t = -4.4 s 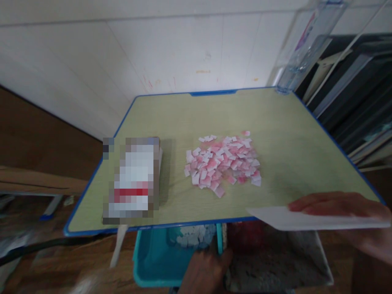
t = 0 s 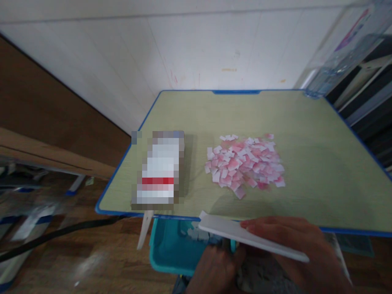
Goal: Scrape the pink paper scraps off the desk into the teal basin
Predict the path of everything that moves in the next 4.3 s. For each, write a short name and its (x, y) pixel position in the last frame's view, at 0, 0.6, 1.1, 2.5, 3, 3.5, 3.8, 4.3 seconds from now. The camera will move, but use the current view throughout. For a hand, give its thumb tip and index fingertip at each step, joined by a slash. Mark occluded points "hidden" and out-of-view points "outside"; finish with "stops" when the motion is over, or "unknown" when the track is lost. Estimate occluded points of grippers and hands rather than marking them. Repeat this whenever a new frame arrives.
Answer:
white plastic scraper: (252, 238) (252, 244) hidden (335, 236) (323, 212) (334, 219) (339, 222) (314, 194)
left hand: (246, 288)/(247, 247) (249, 293)/(251, 245) outside/(241, 257) outside/(240, 256) outside/(241, 256) outside/(242, 255) outside/(240, 256) outside/(240, 259)

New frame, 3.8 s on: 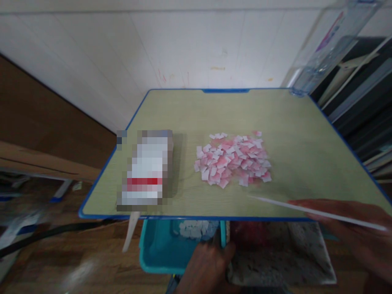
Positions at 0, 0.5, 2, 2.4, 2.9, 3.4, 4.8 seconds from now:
white plastic scraper: (317, 212) (296, 188) (298, 187) (292, 186) (305, 197) (289, 189) (341, 207)
right hand: (328, 219)/(303, 214) (299, 197)/(298, 190) (295, 193)/(294, 190) (291, 191)/(292, 187) (303, 201)/(305, 197) (293, 194)/(298, 190) (331, 213)/(333, 210)

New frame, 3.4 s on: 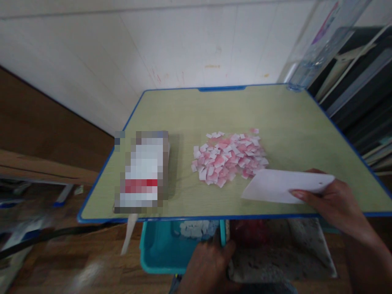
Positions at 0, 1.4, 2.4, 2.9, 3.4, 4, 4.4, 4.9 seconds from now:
white plastic scraper: (287, 185) (339, 203) (321, 185) (300, 184) (309, 185) (300, 179) (290, 190) (289, 180)
small pink paper scrap: hidden hidden (255, 193) (255, 193) (255, 193) (255, 193) (255, 206) (257, 213)
right hand: (291, 191)/(296, 187) (329, 208)/(332, 205) (319, 194)/(318, 190) (305, 194)/(301, 188) (305, 190)/(305, 184) (305, 187)/(307, 184) (295, 193)/(298, 188) (293, 186)/(293, 182)

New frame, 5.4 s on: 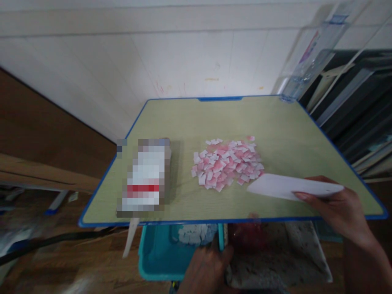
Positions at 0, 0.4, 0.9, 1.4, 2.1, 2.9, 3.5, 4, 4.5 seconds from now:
white plastic scraper: (294, 187) (283, 178) (283, 183) (280, 190) (269, 195) (318, 190) (330, 196) (313, 197) (328, 213)
small pale paper scrap: hidden hidden hidden hidden hidden (263, 180) (262, 192) (262, 192) (261, 196)
small pale paper scrap: hidden hidden hidden hidden hidden hidden hidden (253, 184) (249, 195)
left hand: outside/(233, 252) (237, 293)/(233, 252) (238, 293)/(233, 253) outside/(232, 253) (237, 293)/(231, 255) (231, 283)/(230, 254) (233, 290)/(230, 254) stops
right hand: (296, 194)/(297, 190) (284, 184)/(286, 180) (286, 189)/(286, 185) (282, 193)/(282, 190) (275, 198)/(273, 192) (318, 200)/(314, 196) (324, 202)/(320, 197) (314, 205)/(307, 200) (324, 221)/(317, 212)

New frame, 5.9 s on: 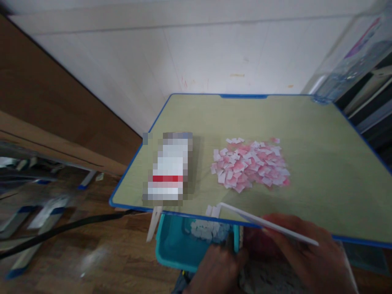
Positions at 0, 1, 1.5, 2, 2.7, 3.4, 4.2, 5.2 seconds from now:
white plastic scraper: (268, 224) (248, 224) (341, 215) (351, 218) (350, 208) (315, 216) (334, 233) (326, 214)
small pink paper scrap: hidden hidden hidden (267, 192) (268, 200) (268, 200) (268, 200) (269, 211)
small pale paper scrap: hidden hidden hidden hidden (265, 192) (257, 193) stops
right hand: (271, 229)/(259, 224) (254, 228)/(243, 227) (333, 226)/(338, 220) (345, 223)/(334, 215) (342, 213)/(340, 206) (323, 225)/(305, 209) (335, 245)/(323, 227) (323, 217)/(316, 214)

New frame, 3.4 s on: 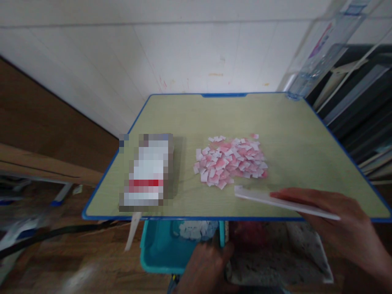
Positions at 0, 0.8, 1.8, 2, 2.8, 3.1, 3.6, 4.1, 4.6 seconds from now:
white plastic scraper: (287, 203) (303, 216) (299, 200) (302, 208) (310, 219) (297, 209) (269, 213) (260, 199) (255, 200)
small pink paper scrap: (248, 194) (248, 194) (252, 204) (253, 211) hidden hidden hidden hidden hidden
small pale paper scrap: (239, 189) (239, 187) (239, 187) (239, 187) (239, 187) (239, 190) (208, 207) stops
left hand: (236, 292)/(232, 249) (236, 292)/(233, 252) (236, 289)/(231, 249) (235, 289)/(231, 248) (226, 273)/(229, 251) (221, 262)/(229, 253) (227, 266)/(232, 256) (231, 268)/(230, 259) (230, 266)/(231, 257)
right hand: (294, 210)/(278, 198) (304, 227)/(293, 212) (296, 204)/(291, 202) (300, 210)/(292, 206) (311, 222)/(297, 213) (298, 214)/(285, 204) (266, 219)/(252, 212) (263, 209)/(261, 199) (261, 209)/(258, 198)

